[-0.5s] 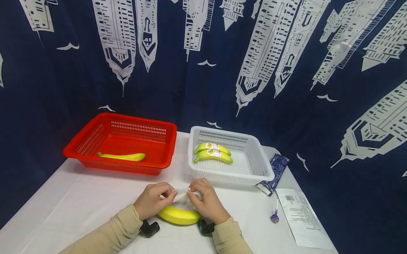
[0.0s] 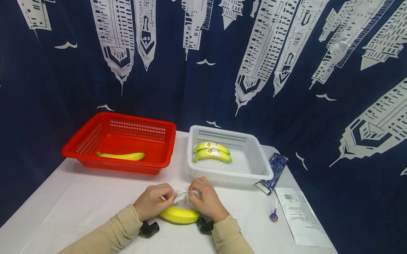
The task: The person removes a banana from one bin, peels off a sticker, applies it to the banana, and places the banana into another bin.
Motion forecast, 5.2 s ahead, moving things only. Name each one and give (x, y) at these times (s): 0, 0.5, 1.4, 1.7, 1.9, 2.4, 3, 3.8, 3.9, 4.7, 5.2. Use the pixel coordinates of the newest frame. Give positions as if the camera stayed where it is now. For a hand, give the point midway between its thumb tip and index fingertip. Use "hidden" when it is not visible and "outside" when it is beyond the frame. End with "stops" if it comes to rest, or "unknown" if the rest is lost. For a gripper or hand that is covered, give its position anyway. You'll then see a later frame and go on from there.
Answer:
printed white sticker: (180, 196) (173, 192) (183, 199) (183, 198) (182, 196) (180, 195) (174, 199) (174, 201) (174, 201) (174, 197) (170, 195)
white sticker backing paper: (188, 197) (205, 198) (188, 186) stops
right hand: (194, 193) (205, 186) (191, 191) (189, 197) (192, 194) (194, 193) (186, 198) (186, 200) (186, 200) (192, 190) (184, 196)

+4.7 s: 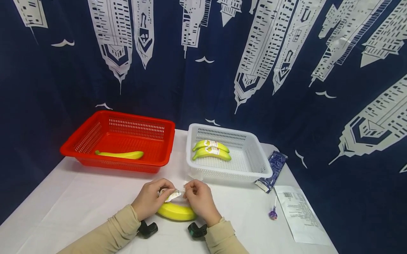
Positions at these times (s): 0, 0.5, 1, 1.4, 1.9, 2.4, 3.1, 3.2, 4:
printed white sticker: (173, 195) (169, 193) (167, 194) (170, 195) (161, 192) (162, 199) (169, 198) (170, 199) (175, 199)
left hand: (178, 190) (176, 192) (177, 193) (177, 189) (171, 190) (174, 196) (180, 198) (180, 196) (176, 191)
right hand: (191, 189) (183, 194) (181, 199) (188, 191) (197, 197) (186, 193) (180, 198) (181, 197) (189, 197)

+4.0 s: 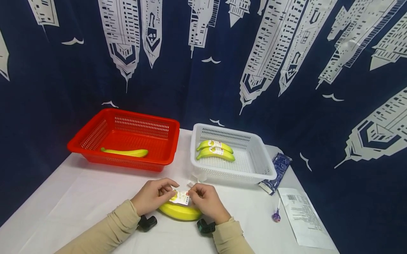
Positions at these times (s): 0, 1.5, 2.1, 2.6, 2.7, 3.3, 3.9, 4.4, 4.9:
yellow banana: (179, 212) (179, 197) stops
right hand: (193, 196) (191, 195) (190, 193) (193, 187) (195, 187) (209, 180) (193, 189) (190, 195) (191, 194)

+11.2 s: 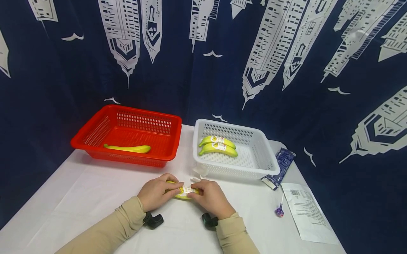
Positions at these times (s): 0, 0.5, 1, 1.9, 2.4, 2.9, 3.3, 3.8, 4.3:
yellow banana: (184, 193) (184, 193) (185, 192) (187, 194) (191, 197) (199, 198) (198, 198) (198, 199) (216, 194)
printed white sticker: (186, 190) (186, 190) (185, 191) (188, 193) (193, 196) (201, 197) (201, 198) (201, 200) (220, 195)
left hand: (186, 188) (184, 187) (184, 189) (186, 187) (194, 166) (202, 160) stops
right hand: (193, 192) (196, 192) (197, 192) (199, 196) (205, 198) (214, 198) (212, 200) (212, 202) (232, 198)

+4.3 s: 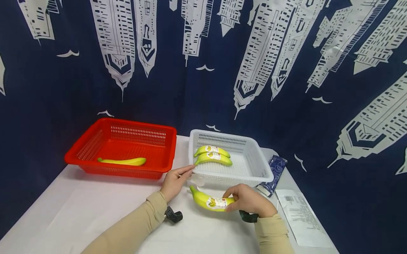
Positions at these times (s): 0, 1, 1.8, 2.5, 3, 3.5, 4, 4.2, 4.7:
yellow banana: (212, 202) (212, 164) (211, 166) (211, 167) stops
printed white sticker: (216, 203) (216, 164) (213, 166) stops
left hand: (197, 169) (197, 170) (197, 171) (197, 170) (197, 171) (190, 173) (176, 162) (151, 148) (124, 150)
right hand: (228, 205) (228, 164) (224, 168) (226, 167) (213, 158) (194, 194) (188, 202) (186, 201) (174, 181)

